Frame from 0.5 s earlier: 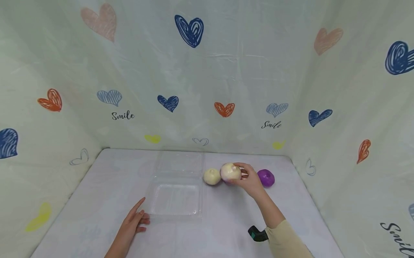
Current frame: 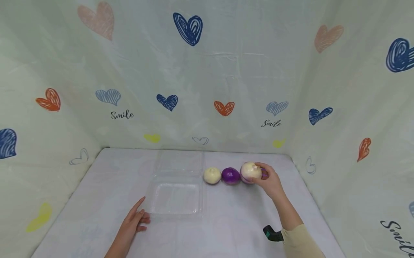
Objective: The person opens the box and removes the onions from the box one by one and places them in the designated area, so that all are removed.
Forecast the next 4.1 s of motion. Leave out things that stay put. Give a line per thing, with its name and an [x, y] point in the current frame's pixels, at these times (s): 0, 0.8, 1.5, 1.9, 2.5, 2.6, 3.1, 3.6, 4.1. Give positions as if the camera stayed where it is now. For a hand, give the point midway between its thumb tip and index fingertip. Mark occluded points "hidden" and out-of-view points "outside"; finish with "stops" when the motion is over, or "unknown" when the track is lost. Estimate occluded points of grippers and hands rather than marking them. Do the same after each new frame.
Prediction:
white onion with purple tinge: [250, 172] [273, 172] [282, 174] [284, 175] stops
right hand: [252, 172] [275, 174] [285, 176] [287, 176] stops

